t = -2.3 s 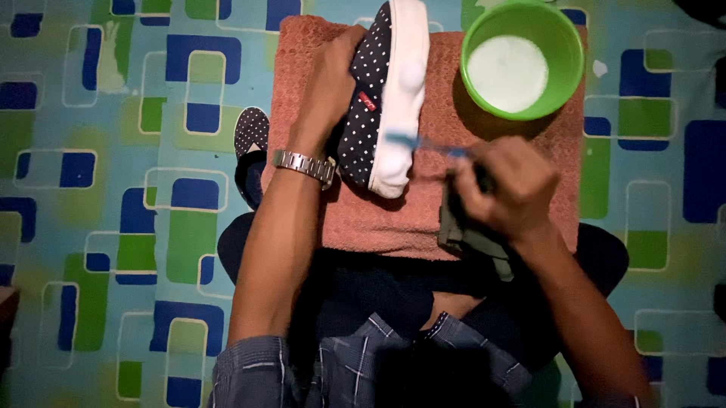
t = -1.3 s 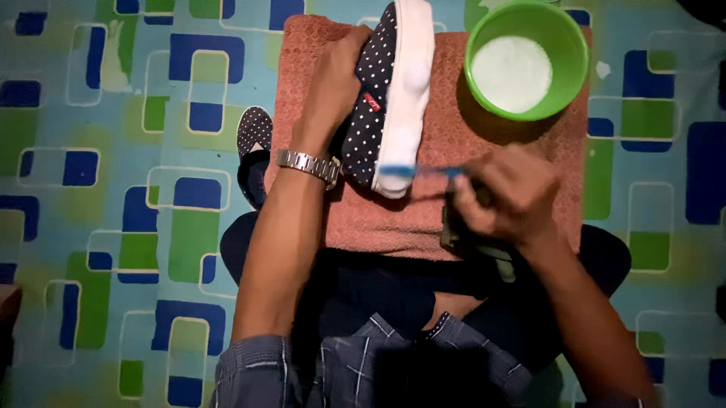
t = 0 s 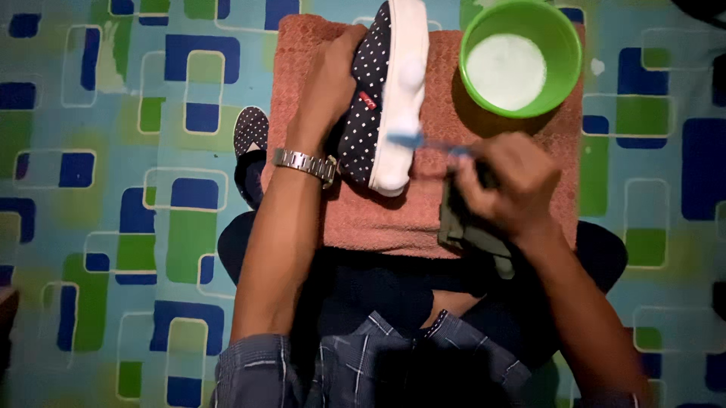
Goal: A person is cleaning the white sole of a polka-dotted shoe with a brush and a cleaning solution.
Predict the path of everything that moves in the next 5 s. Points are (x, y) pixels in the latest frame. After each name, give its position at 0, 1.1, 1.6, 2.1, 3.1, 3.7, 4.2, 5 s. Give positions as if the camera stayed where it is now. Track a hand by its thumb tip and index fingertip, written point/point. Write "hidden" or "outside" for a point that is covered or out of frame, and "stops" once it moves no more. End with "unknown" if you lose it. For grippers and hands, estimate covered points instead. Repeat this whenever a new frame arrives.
polka-dot shoe with white sole: (383, 97) (383, 100) (383, 102) (383, 103) (384, 103) (383, 101) (384, 104) (387, 122)
blue toothbrush: (444, 147) (435, 165) (447, 138) (428, 173) (421, 195) (421, 192) (449, 165) (451, 138)
left hand: (346, 57)/(371, 46) (358, 57)/(374, 56) (357, 59)/(385, 38) (351, 62)/(382, 42) (362, 61)/(380, 54) (353, 61)/(381, 47) (360, 62)/(380, 56) (380, 83)/(404, 53)
right hand: (460, 159)/(469, 162) (458, 160)/(470, 167) (462, 153)/(472, 160) (451, 172)/(461, 176) (444, 195)/(451, 189) (449, 188)/(453, 181) (466, 177)/(469, 176) (464, 160)/(469, 161)

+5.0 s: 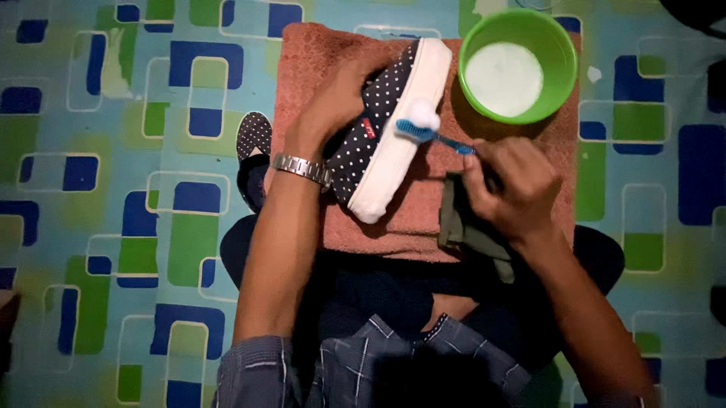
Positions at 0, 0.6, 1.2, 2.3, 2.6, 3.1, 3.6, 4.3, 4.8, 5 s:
blue toothbrush: (450, 143) (439, 145) (437, 148) (461, 127) (458, 127) (500, 79) (479, 103) (495, 72) (474, 107) (470, 108)
left hand: (381, 90)/(405, 61) (371, 92)/(403, 66) (378, 101)/(407, 70) (366, 97)/(398, 94) (382, 95)/(405, 84) (377, 94)/(405, 80) (392, 87)/(409, 65) (391, 83)/(405, 74) (393, 83)/(407, 74) (392, 81)/(407, 66)
right hand: (463, 165)/(468, 166) (459, 161)/(468, 161) (465, 153)/(470, 149) (487, 128)/(490, 135) (485, 131)/(489, 132) (520, 108)/(524, 107) (506, 116)/(510, 114) (511, 93)/(515, 96) (505, 116)/(507, 112) (494, 124)/(498, 124)

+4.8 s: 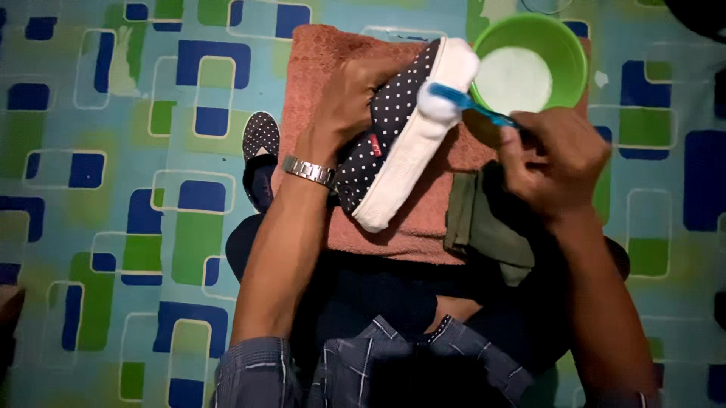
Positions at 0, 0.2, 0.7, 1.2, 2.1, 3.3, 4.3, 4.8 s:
blue toothbrush: (483, 111) (479, 113) (471, 118) (472, 128) (479, 107) (465, 128) (449, 152) (461, 140)
left hand: (402, 86)/(416, 77) (401, 84)/(417, 70) (388, 93)/(416, 79) (383, 89)/(411, 76) (382, 86)/(410, 71) (379, 83)/(406, 66) (371, 89)/(399, 72) (369, 90)/(402, 66)
right hand: (514, 121)/(516, 117) (503, 129)/(507, 129) (492, 136)/(495, 132) (491, 142)/(496, 139) (493, 134)/(494, 133) (484, 147)/(483, 148) (474, 159)/(476, 157) (478, 159)/(481, 157)

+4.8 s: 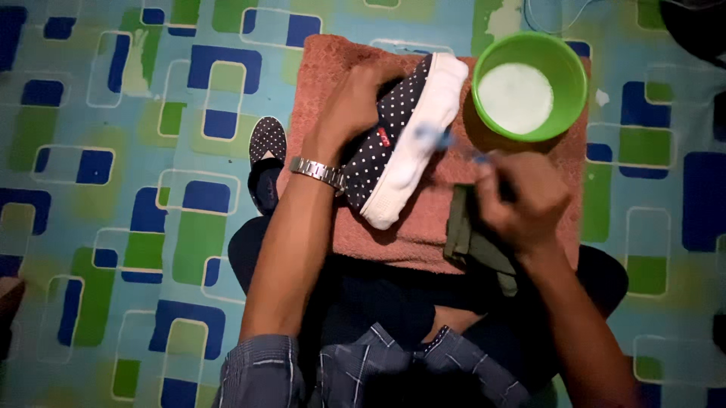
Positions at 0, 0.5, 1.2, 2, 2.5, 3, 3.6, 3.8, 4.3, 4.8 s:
blue toothbrush: (465, 151) (461, 160) (450, 176) (467, 159) (469, 133) (460, 150) (459, 159) (446, 180) (441, 194) (461, 158)
left hand: (378, 100)/(411, 78) (374, 100)/(412, 81) (380, 98)/(411, 81) (378, 101)/(411, 77) (398, 80)/(410, 67) (400, 80)/(406, 82) (397, 82)/(412, 69) (396, 83)/(411, 69) (400, 85)/(412, 75) (394, 88)/(412, 70)
right hand: (482, 170)/(485, 168) (482, 167)/(487, 168) (474, 178)/(479, 176) (482, 176)/(486, 174) (490, 151)/(494, 150) (474, 164)/(482, 166) (475, 169)/(483, 172) (470, 178)/(477, 179) (466, 189)/(474, 190) (476, 171)/(482, 171)

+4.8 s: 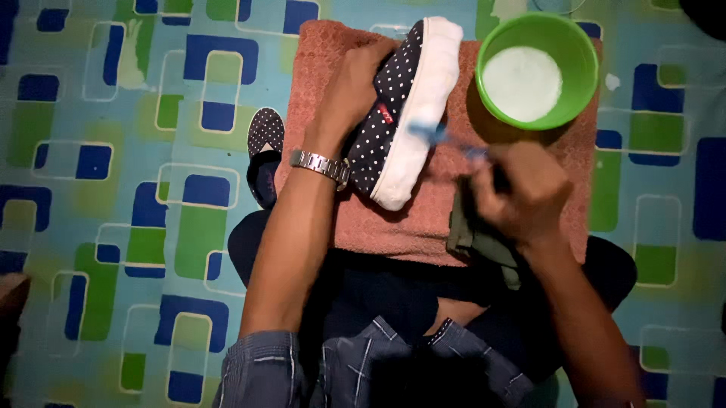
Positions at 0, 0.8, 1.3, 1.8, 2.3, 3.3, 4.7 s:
blue toothbrush: (462, 145) (440, 178) (438, 177) (466, 143) (437, 181) (458, 157) (453, 163)
right hand: (478, 158)/(484, 158) (460, 181)/(468, 178) (467, 174)/(473, 172) (477, 161)/(482, 164) (465, 177)/(472, 174) (474, 164)/(481, 163) (474, 166)/(481, 169)

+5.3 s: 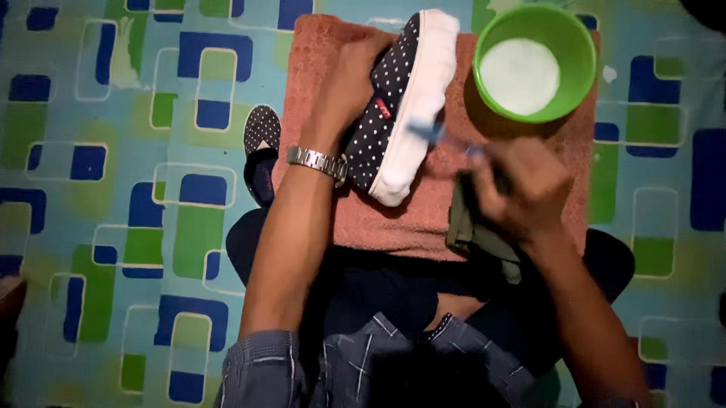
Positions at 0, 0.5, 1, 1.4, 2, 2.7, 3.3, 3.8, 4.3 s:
blue toothbrush: (461, 143) (451, 157) (442, 170) (438, 174) (442, 168) (455, 150) (450, 157) (456, 152) (463, 142)
left hand: (393, 63)/(409, 48) (392, 64)/(410, 45) (396, 62)/(411, 44) (394, 62)/(408, 51) (396, 62)/(411, 43) (384, 65)/(407, 49) (383, 61)/(405, 47) (377, 64)/(404, 44) (386, 67)/(407, 48)
right hand: (477, 158)/(482, 156) (466, 164)/(476, 164) (468, 163)/(472, 163) (461, 172)/(472, 174) (466, 166)/(472, 166) (472, 157)/(480, 160) (470, 160)/(481, 163) (474, 156)/(484, 159) (475, 155)/(485, 158)

